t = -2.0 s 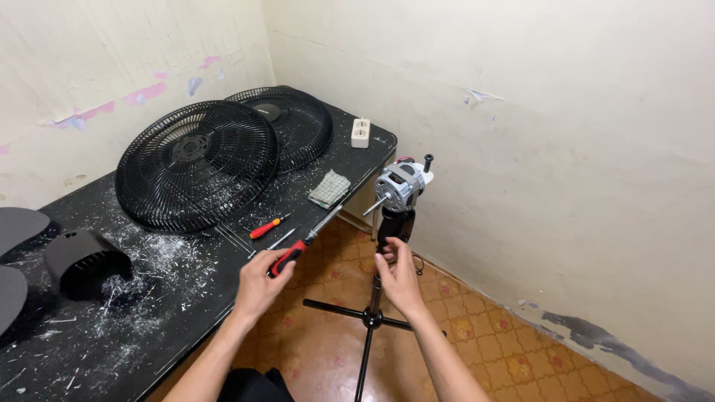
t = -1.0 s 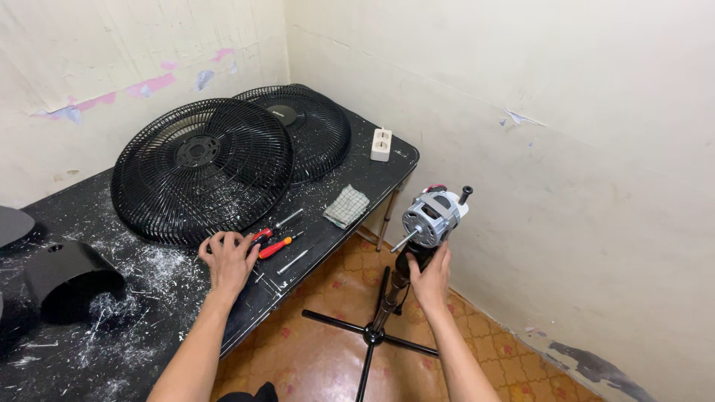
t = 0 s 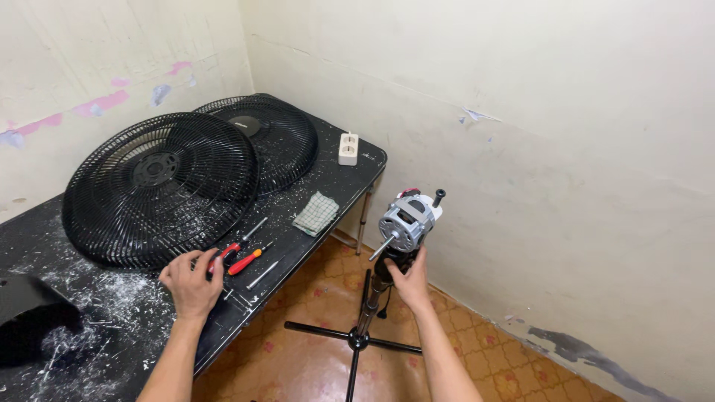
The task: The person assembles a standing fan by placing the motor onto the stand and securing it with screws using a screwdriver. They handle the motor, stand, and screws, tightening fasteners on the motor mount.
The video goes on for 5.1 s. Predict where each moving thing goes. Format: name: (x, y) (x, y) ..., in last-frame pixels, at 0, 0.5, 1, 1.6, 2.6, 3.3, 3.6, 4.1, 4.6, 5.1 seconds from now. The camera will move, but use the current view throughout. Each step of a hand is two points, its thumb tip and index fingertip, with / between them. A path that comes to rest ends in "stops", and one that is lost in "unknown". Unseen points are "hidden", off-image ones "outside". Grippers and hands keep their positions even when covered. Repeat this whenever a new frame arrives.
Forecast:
fan stand with motor: (408, 226) (401, 226) (403, 227) (402, 230) (426, 253) (425, 257) (420, 257) (426, 269) (412, 266) (430, 283)
left hand: (218, 260)/(212, 251) (381, 275)/(364, 252) (412, 259)/(403, 242) (419, 258)/(404, 248) (444, 306)/(430, 264) (419, 302)/(427, 272) (430, 300)/(430, 271) (445, 311)/(436, 280) (424, 311)/(406, 275) (432, 325)/(416, 233)
right hand: (386, 260)/(411, 239) (384, 261)/(413, 239) (396, 262)/(412, 239) (392, 264)/(413, 239) (409, 286)/(422, 276) (395, 302)/(406, 279) (391, 301)/(398, 287) (402, 315)/(408, 296) (456, 322)/(476, 283) (445, 266)/(442, 237)

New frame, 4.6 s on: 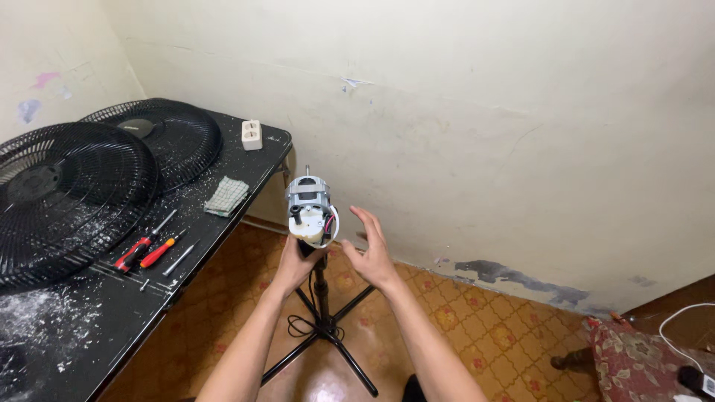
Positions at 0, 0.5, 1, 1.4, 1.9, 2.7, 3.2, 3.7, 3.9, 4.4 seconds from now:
fan stand with motor: (311, 214) (316, 217) (323, 210) (326, 209) (325, 210) (314, 215) stops
left hand: (328, 249)/(309, 224) (324, 249)/(294, 177) (337, 250)/(294, 190) (344, 240)/(335, 219) (341, 242)/(332, 223) (234, 269)/(232, 267) (166, 289)/(151, 278) (146, 273)/(137, 267) (152, 273)/(137, 266) (149, 260)/(141, 255)
right hand: (344, 243)/(354, 208) (324, 198)/(320, 177) (334, 187)/(328, 175) (337, 181)/(329, 173) (335, 182)/(326, 174) (327, 192)/(319, 182) stops

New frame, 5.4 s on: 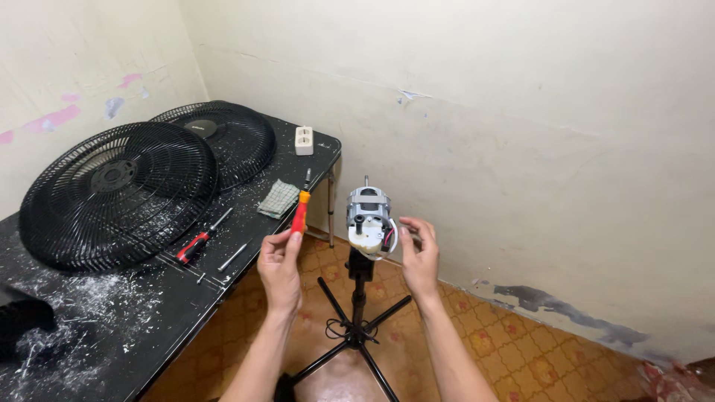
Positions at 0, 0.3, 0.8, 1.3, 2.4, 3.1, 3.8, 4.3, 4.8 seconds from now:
red and orange screwdriver: (301, 213) (380, 241) (434, 262) (446, 264) (416, 217) (413, 212) (399, 211) (395, 210) (397, 216)
left hand: (295, 237)/(292, 233) (377, 266)/(369, 261) (401, 290)/(393, 283) (374, 252)/(356, 197) (392, 250)/(377, 205) stops
right hand: (403, 231)/(401, 221) (407, 245)/(394, 235) (438, 271)/(428, 265) (455, 274)/(449, 265) (421, 198)/(426, 190) (407, 199)/(420, 189) (393, 200)/(400, 187) (394, 200)/(394, 190) (399, 203)/(402, 189)

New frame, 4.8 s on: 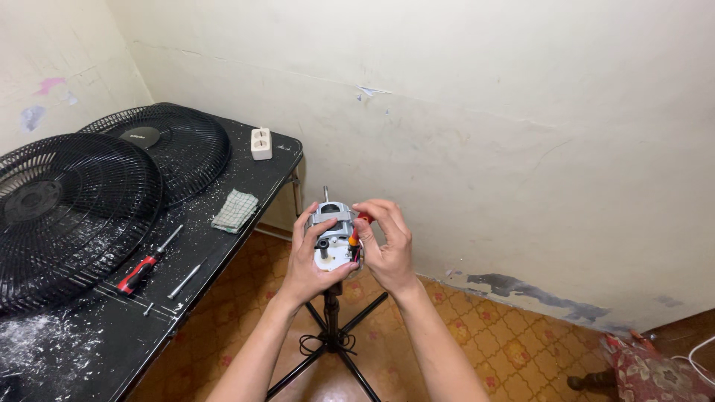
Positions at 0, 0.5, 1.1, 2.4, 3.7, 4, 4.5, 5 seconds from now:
left hand: (354, 268)/(333, 220) (353, 267)/(332, 220) (345, 250)/(342, 225) (351, 248)/(350, 237) (345, 247)/(346, 232) (345, 247)/(347, 236) (347, 248)/(342, 239) (348, 250)/(343, 228)
right hand: (355, 220)/(357, 205) (349, 219)/(359, 203) (351, 221)/(344, 219) (342, 227)/(358, 210) (348, 224)/(347, 213) (342, 227)/(341, 213) stops

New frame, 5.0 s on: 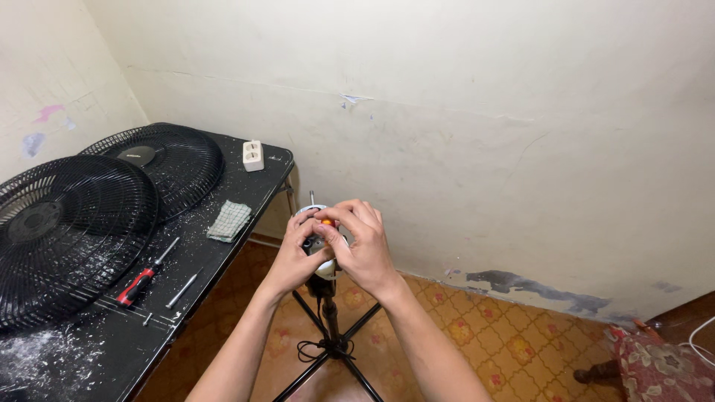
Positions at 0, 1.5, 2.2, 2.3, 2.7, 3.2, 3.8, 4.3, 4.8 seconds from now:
red and orange screwdriver: (327, 227) (332, 229) (331, 230) (331, 231) (334, 232) (344, 227) (370, 239) (367, 247) (383, 248)
small silver screw: hidden hidden hidden hidden hidden hidden (314, 213) (338, 233) (355, 244)
left hand: (336, 250)/(332, 229) (334, 248)/(333, 239) (321, 265)/(321, 245) (324, 264)/(323, 246) (324, 260)/(325, 248) (326, 255)/(323, 247) (309, 219)/(315, 215) (332, 236)/(339, 226) (351, 246)/(360, 235)
right hand: (322, 227)/(321, 213) (324, 233)/(328, 217) (337, 230)/(329, 210) (334, 233)/(329, 213) (336, 235)/(328, 211) (345, 234)/(354, 206) (376, 226)/(375, 207) (349, 234)/(344, 237) (364, 241)/(362, 245)

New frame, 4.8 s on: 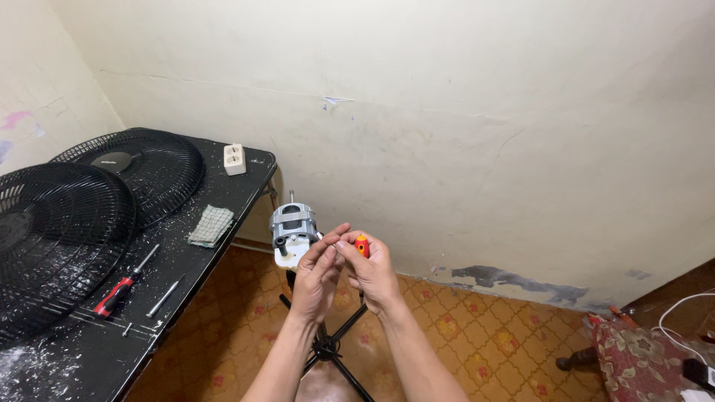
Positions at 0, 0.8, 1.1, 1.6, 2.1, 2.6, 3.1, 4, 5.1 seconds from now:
red and orange screwdriver: (362, 249) (364, 292) (362, 299) (316, 331) (196, 359) outside outside outside outside
small silver screw: (334, 246) (327, 265) (326, 274) hidden hidden hidden outside outside outside
left hand: (330, 249)/(338, 237) (288, 237)/(330, 210) (291, 242)/(331, 218) (263, 285)/(298, 265) (128, 335)/(158, 306) outside outside outside outside
right hand: (342, 243)/(341, 247) (345, 286)/(341, 265) (343, 292)/(338, 269) (290, 328)/(291, 317) (167, 370)/(169, 356) outside outside outside outside

